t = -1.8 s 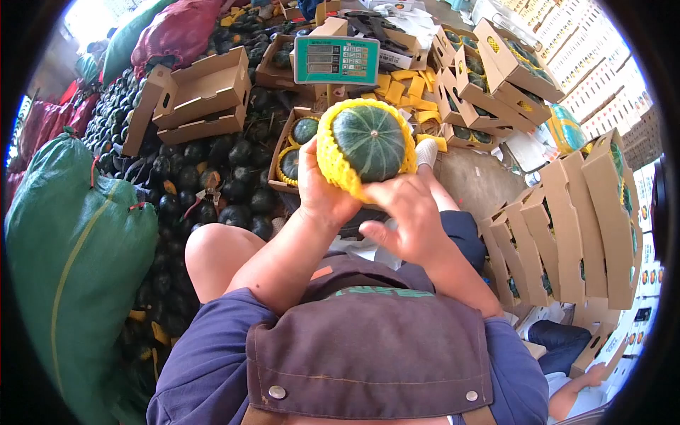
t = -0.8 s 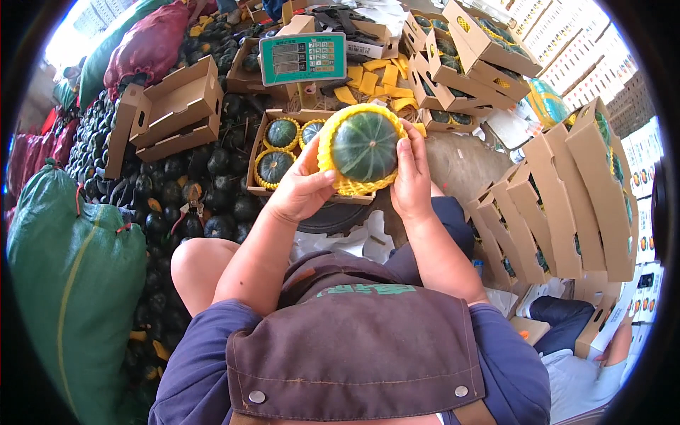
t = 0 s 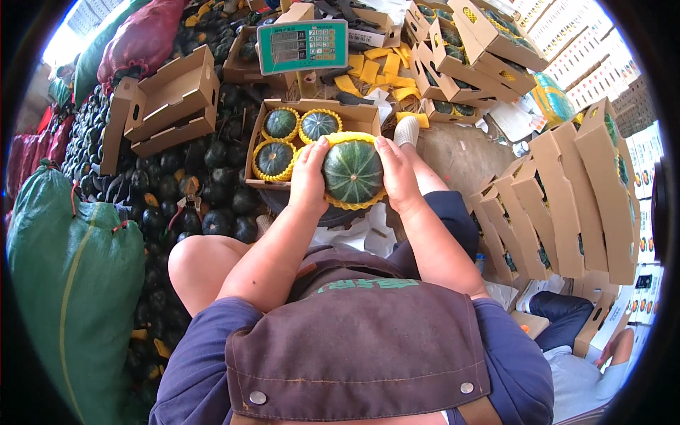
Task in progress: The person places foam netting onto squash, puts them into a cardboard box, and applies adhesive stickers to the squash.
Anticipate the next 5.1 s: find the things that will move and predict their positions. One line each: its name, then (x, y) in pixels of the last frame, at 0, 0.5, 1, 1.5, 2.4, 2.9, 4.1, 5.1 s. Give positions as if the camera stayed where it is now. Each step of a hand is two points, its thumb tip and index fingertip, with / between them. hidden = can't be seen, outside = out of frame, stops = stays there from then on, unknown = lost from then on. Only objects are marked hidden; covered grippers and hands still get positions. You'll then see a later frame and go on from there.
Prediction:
green squash in yellow foam net: (353, 171) (355, 178) (359, 122) (352, 117) (352, 131) (358, 129) stops
left hand: (321, 140)/(335, 139) (349, 176)/(343, 155) (333, 127)/(327, 116) (330, 142)/(327, 120) (329, 143)/(330, 122) (333, 187)/(328, 171) (240, 187)/(245, 183) (247, 290)/(245, 286)
right hand: (381, 140)/(365, 145) (365, 161)/(369, 152) (353, 144)/(359, 104) (348, 139)/(340, 108) (347, 153)/(339, 122) (402, 183)/(401, 168) (443, 220)/(443, 217) (467, 261)/(475, 249)

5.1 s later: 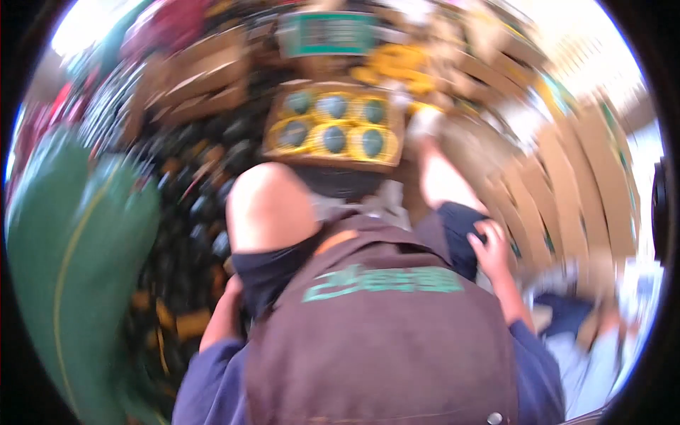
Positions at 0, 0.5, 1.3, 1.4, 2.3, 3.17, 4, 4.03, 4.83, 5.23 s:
white sticker sheet: hidden (479, 312) (479, 312) (470, 310) (462, 301) (360, 77) (332, 97) (332, 97) (349, 88) (339, 104)
green sticker: hidden hidden hidden hidden hidden hidden (342, 108) (341, 108) (338, 105) (327, 97)
green sticker: hidden hidden hidden hidden hidden hidden (296, 108) (295, 109) (282, 107) (278, 91)
green sticker: hidden hidden hidden hidden hidden hidden (385, 152) (385, 152) (394, 156) (369, 149)
green sticker: hidden hidden hidden hidden hidden hidden (338, 150) (338, 151) (340, 155) (312, 142)
green sticker: hidden hidden hidden hidden hidden hidden (292, 150) (291, 151) (288, 157) (273, 138)
left hand: (252, 268)/(251, 265) (234, 113)/(237, 107) (266, 124)/(263, 117) (260, 128)/(257, 122) (281, 141)/(280, 130) (331, 107)/(305, 66) (289, 106)/(287, 102) (287, 104)/(285, 102) (279, 104)/(278, 98) (280, 96)/(283, 97)
right hand: (471, 239)/(479, 227) (446, 225)/(459, 211) (427, 286)/(429, 287) (414, 286)/(419, 286) (438, 308)/(437, 309) (405, 75)/(398, 65) (405, 109)/(409, 93) (405, 108)/(410, 94) (411, 87)/(414, 94) (401, 95)/(396, 90)

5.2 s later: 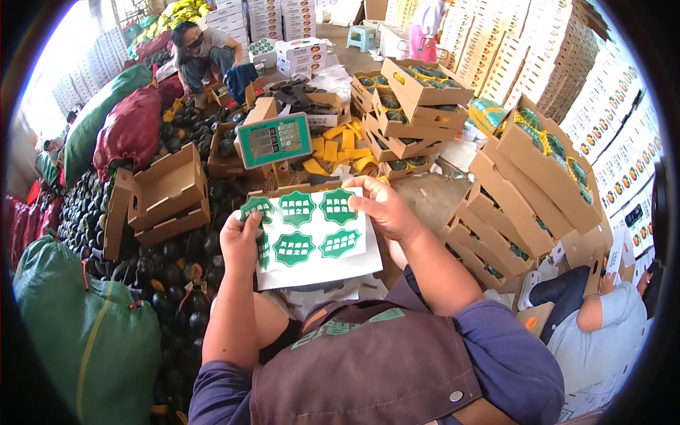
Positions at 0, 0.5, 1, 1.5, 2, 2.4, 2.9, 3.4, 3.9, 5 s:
white sticker sheet: (314, 236) (306, 220) (287, 213) (250, 207) (247, 211) (253, 212) (268, 218) (292, 229) (235, 208) (250, 221)
green sticker: (339, 206) (341, 180) (315, 179) (338, 233) stops
green sticker: (296, 208) (298, 189) (278, 185) (241, 186) (240, 188) (246, 191) (270, 195) (292, 201) (346, 175) (326, 201)
green sticker: (256, 210) (257, 198) (244, 194) (210, 197) (210, 200) (217, 204) (237, 202) (257, 206) (191, 206) (216, 215)
green sticker: (340, 243) (350, 220) (327, 214) (281, 204) (279, 208) (283, 214) (301, 221) (325, 236) (264, 206) (280, 229)
green sticker: (293, 249) (308, 232) (288, 225) (253, 218) (252, 221) (256, 225) (274, 228) (293, 239) (235, 222) (254, 238)
green sticker: (261, 251) (267, 239) (251, 234) (223, 231) (222, 234) (228, 237) (245, 236) (261, 242) (206, 239) (225, 247)
left hand: (258, 213)/(260, 213) (254, 200)/(257, 201) (240, 198)/(243, 198) (207, 198)/(211, 199) (207, 201)/(210, 201) (216, 205)/(216, 205) (236, 204)/(236, 206) (255, 208)/(258, 210) (190, 209)/(192, 208) (216, 215)/(218, 214)
right hand: (354, 194)/(350, 189) (346, 189)/(341, 181) (330, 169)/(328, 164) (342, 233)/(346, 227) (336, 259)/(337, 235) (330, 262)/(332, 236) (327, 205)/(330, 199) (300, 200)/(302, 192) (351, 171)/(352, 169) (322, 220)/(326, 197)

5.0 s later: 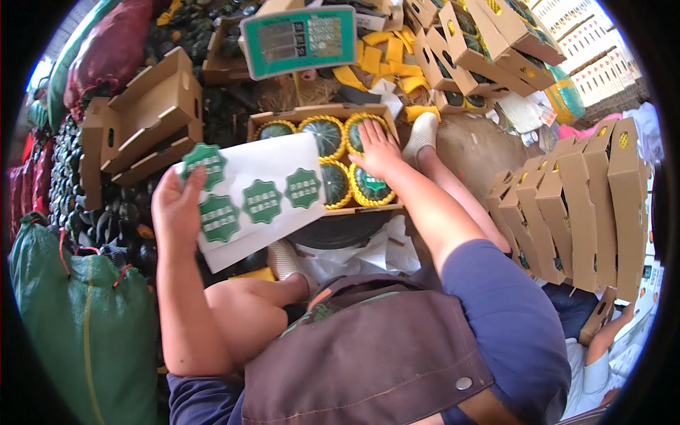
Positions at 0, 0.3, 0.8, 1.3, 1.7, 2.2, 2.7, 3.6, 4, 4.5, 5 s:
white sticker sheet: (255, 194) (289, 204) (212, 166) (210, 173) (218, 174) (244, 162) (267, 180) (324, 195) (326, 241) (323, 236) (303, 230)
green sticker: (365, 134) (370, 139) (381, 150) stops
green sticker: (203, 167) (241, 158) (345, 93) (325, 181) stops
green sticker: (303, 188) (340, 203) (259, 140) (253, 157) (262, 158) (290, 151) (327, 171) (416, 146) (413, 161) (399, 152) (358, 151)
green sticker: (261, 201) (296, 210) (224, 170) (219, 180) (227, 180) (251, 170) (269, 191) (324, 145) (323, 159) (313, 166) (291, 161)
green sticker: (218, 218) (248, 220) (189, 206) (184, 210) (191, 207) (211, 195) (221, 212) (241, 162) (227, 169) (228, 187) (222, 176)
left hand: (202, 167)/(206, 163) (232, 158)/(241, 160) (134, 176)/(148, 170) (139, 179)/(147, 173) (145, 174)/(156, 167) (162, 154)/(180, 148) (177, 153)/(192, 150) (225, 186)/(232, 142) (222, 193)/(226, 167) (235, 188)/(235, 168) (224, 178)/(224, 162)
right hand: (355, 155)/(365, 125) (297, 128)/(295, 105) (361, 87)/(357, 88) (325, 187)/(328, 168) (322, 228)/(325, 190) (331, 150)/(329, 132) (331, 163)/(353, 153) (456, 116)/(438, 118) (450, 126)/(446, 151) (424, 147)/(436, 129) (368, 137)/(369, 121)

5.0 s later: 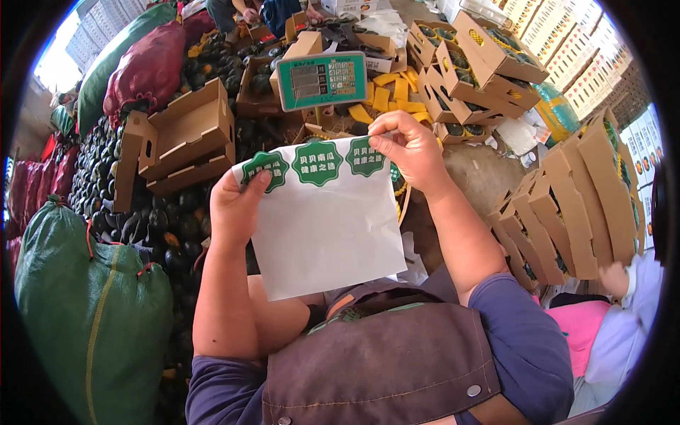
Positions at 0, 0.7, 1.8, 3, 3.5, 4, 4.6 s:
cardboard box of netted squash: (346, 187) (346, 187) (346, 187) (346, 187) (349, 188) (339, 188) (325, 180)
white sticker sheet: (324, 216) (264, 215) (293, 202) (258, 232) (261, 224) (259, 226) (295, 226)
green sticker: (364, 156) (346, 157) hidden hidden hidden (325, 168) (325, 168)
green sticker: (317, 163) (247, 177) (303, 165) (322, 150) (336, 145) (329, 165) (314, 213)
green sticker: (265, 171) (213, 186) (267, 172) (218, 203) (221, 195) (225, 196) (268, 187)
left hand: (265, 174)/(266, 163) (210, 188)/(209, 179) (263, 179)/(266, 172) (216, 205)/(219, 200) (218, 197)/(222, 193) (225, 196)/(229, 194) (264, 194)/(267, 188)
right hand: (371, 145)/(371, 134) (354, 158)/(358, 150) (308, 159)/(306, 150) (320, 150)/(323, 136) (325, 149)/(336, 126) (296, 183)/(286, 164) (274, 177)/(270, 167)

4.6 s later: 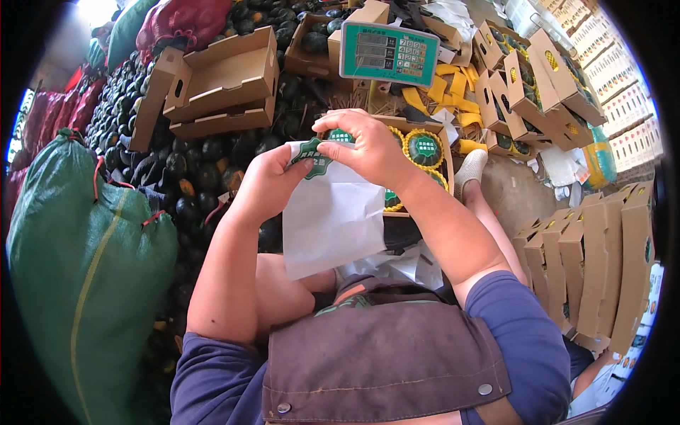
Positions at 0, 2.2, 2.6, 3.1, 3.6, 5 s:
green squash in yellow foam net: (423, 149) (423, 149) (423, 149) (423, 149) (436, 154) hidden
cardboard box of netted squash: (382, 168) (401, 187) (377, 176) (378, 175) (376, 169) hidden
white sticker sheet: (331, 207) (407, 193) (404, 221) (485, 170) (466, 177) (466, 177)
green sticker: (410, 208) (410, 208) (410, 208) (410, 208) (419, 187) hidden
green sticker: (425, 147) (425, 147) (425, 147) (425, 147) (438, 151) hidden
green sticker: (340, 137) (340, 137) (340, 137) (340, 137) (356, 143) hidden
green sticker: (312, 158) (371, 231) (359, 219) (349, 209) (330, 183) hidden
left hand: (306, 165)/(311, 158) (384, 240)/(389, 227) (374, 270)/(376, 248) (329, 226)/(331, 220) (309, 198)/(310, 175) unknown
right hand: (325, 150)/(322, 137) (446, 165)/(451, 158) (399, 242)/(416, 200) (494, 180)/(485, 177) (429, 186)/(431, 184) unknown

